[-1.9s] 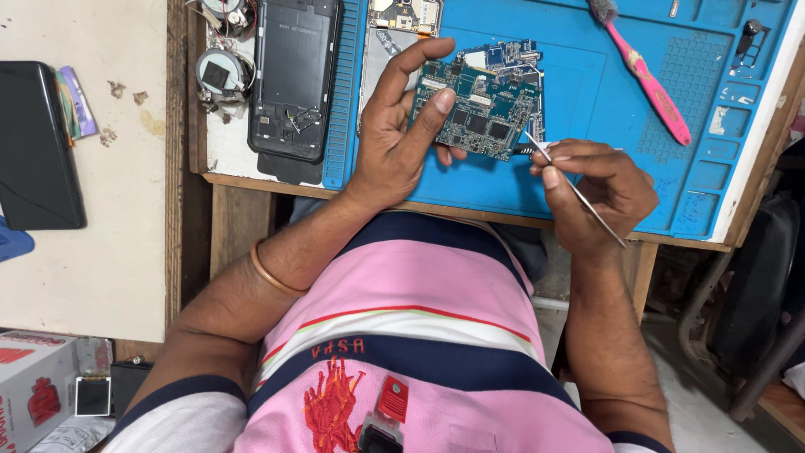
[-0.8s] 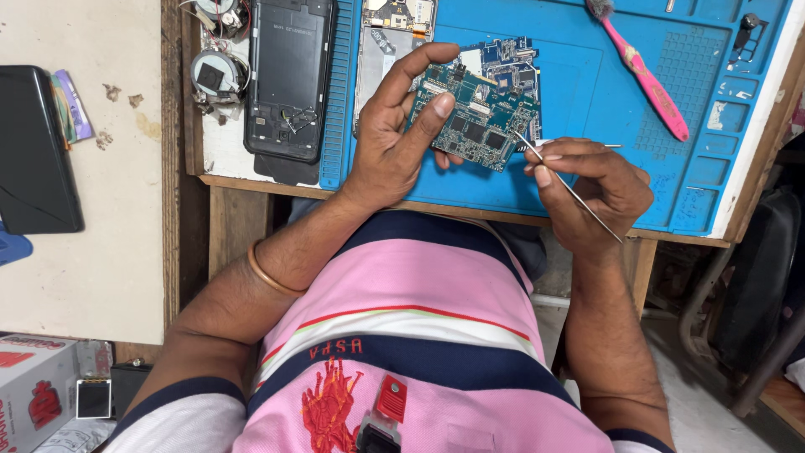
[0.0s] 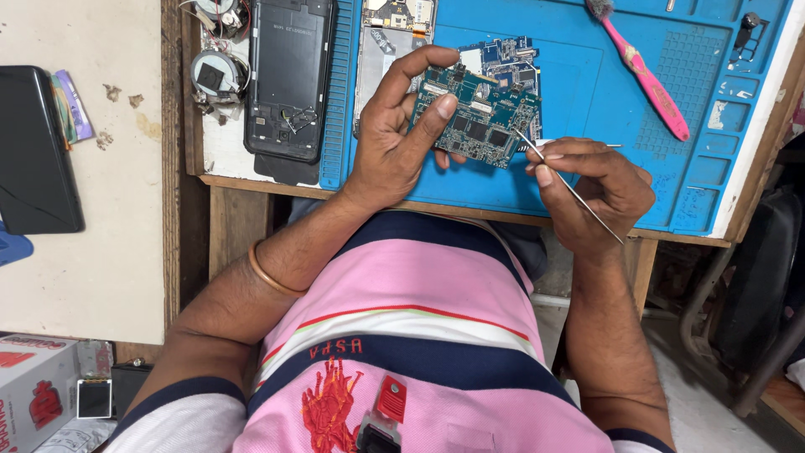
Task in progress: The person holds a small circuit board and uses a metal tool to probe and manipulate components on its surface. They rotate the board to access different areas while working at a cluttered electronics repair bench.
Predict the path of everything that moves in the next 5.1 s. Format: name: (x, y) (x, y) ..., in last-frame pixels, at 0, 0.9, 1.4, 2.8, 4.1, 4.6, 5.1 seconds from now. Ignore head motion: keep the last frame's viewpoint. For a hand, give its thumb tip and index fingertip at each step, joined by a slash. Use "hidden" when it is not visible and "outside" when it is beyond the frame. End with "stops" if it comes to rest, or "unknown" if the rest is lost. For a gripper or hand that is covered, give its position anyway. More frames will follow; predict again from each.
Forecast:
green circuit board: (472, 116) (482, 116) (488, 118) (492, 119) (495, 133) (501, 117) (500, 118)
metal tweezers: (569, 185) (563, 173) (562, 172) (535, 183) (559, 177) (554, 179) (553, 178)
left hand: (448, 106)/(450, 55) (459, 118)/(449, 71) (479, 155)/(449, 44) (480, 139)/(489, 70) (483, 151)/(492, 82) (485, 155)/(486, 67) (484, 155)/(489, 71)
right hand: (542, 165)/(553, 158) (540, 151)/(552, 145) (540, 150)/(554, 143) (505, 164)/(521, 160) (522, 166)/(536, 152) stops

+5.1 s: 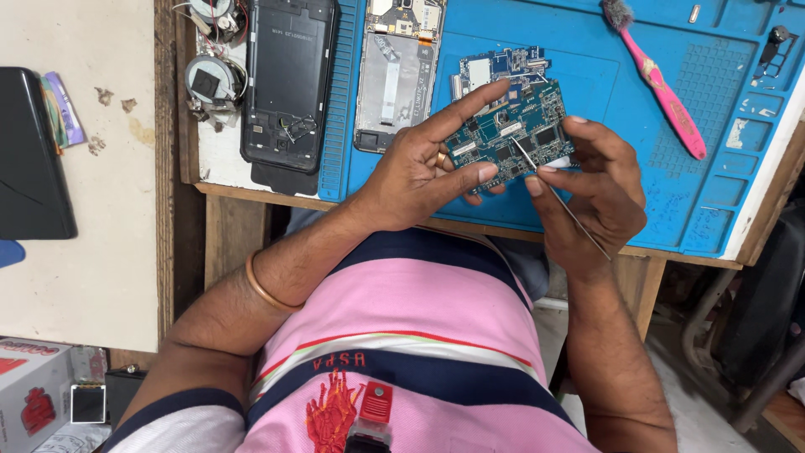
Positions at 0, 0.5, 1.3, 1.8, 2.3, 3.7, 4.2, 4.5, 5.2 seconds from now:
green circuit board: (508, 135) (506, 161) (518, 127) (520, 127) (523, 127) (516, 116) (514, 110) (509, 102) (499, 92)
metal tweezers: (561, 199) (582, 197) (593, 180) (592, 183) (592, 186) (588, 184) (587, 187) (583, 188) (588, 196)
left hand: (489, 172)/(498, 85) (484, 184)/(509, 127) (490, 181)/(471, 68) (488, 180)/(484, 77) (490, 177)/(480, 82) (490, 174)/(474, 69) (488, 169)/(470, 60) (483, 160)/(461, 60) (477, 152)/(448, 53)
right hand: (528, 180)/(544, 175) (541, 185)/(557, 170) (566, 163)/(579, 162) (565, 165)/(584, 158) (568, 166)/(586, 157) (566, 166)/(585, 157) (565, 168)/(582, 159) (560, 170)/(575, 162) (559, 175)/(571, 161)

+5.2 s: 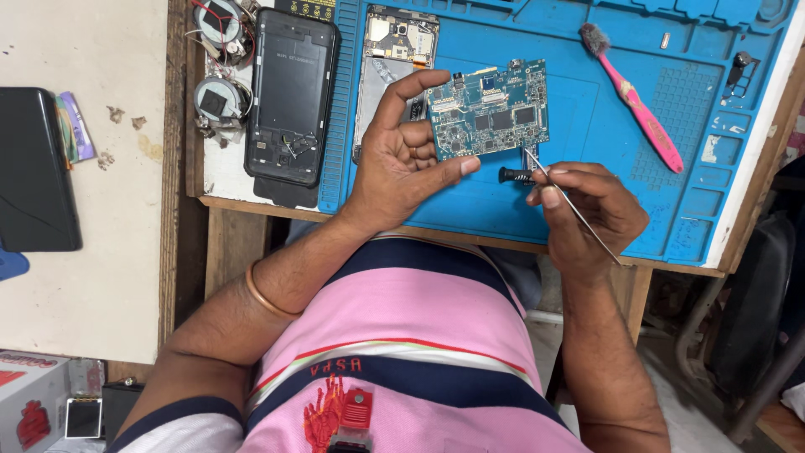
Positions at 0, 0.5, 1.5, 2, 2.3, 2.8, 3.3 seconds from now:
green circuit board: (488, 111) (473, 114) (455, 128) stops
metal tweezers: (574, 206) (533, 222) (526, 217) (528, 217) (516, 219) (523, 211) (513, 212)
left hand: (469, 166)/(441, 76) (465, 163)/(427, 88) (469, 163)/(472, 121) (466, 166)/(471, 120) stops
right hand: (546, 187)/(557, 175) (511, 197)/(522, 192) (500, 195)/(512, 188) (498, 195)/(507, 189) (493, 191)/(499, 192) (499, 184)/(507, 182) (493, 181)/(496, 184)

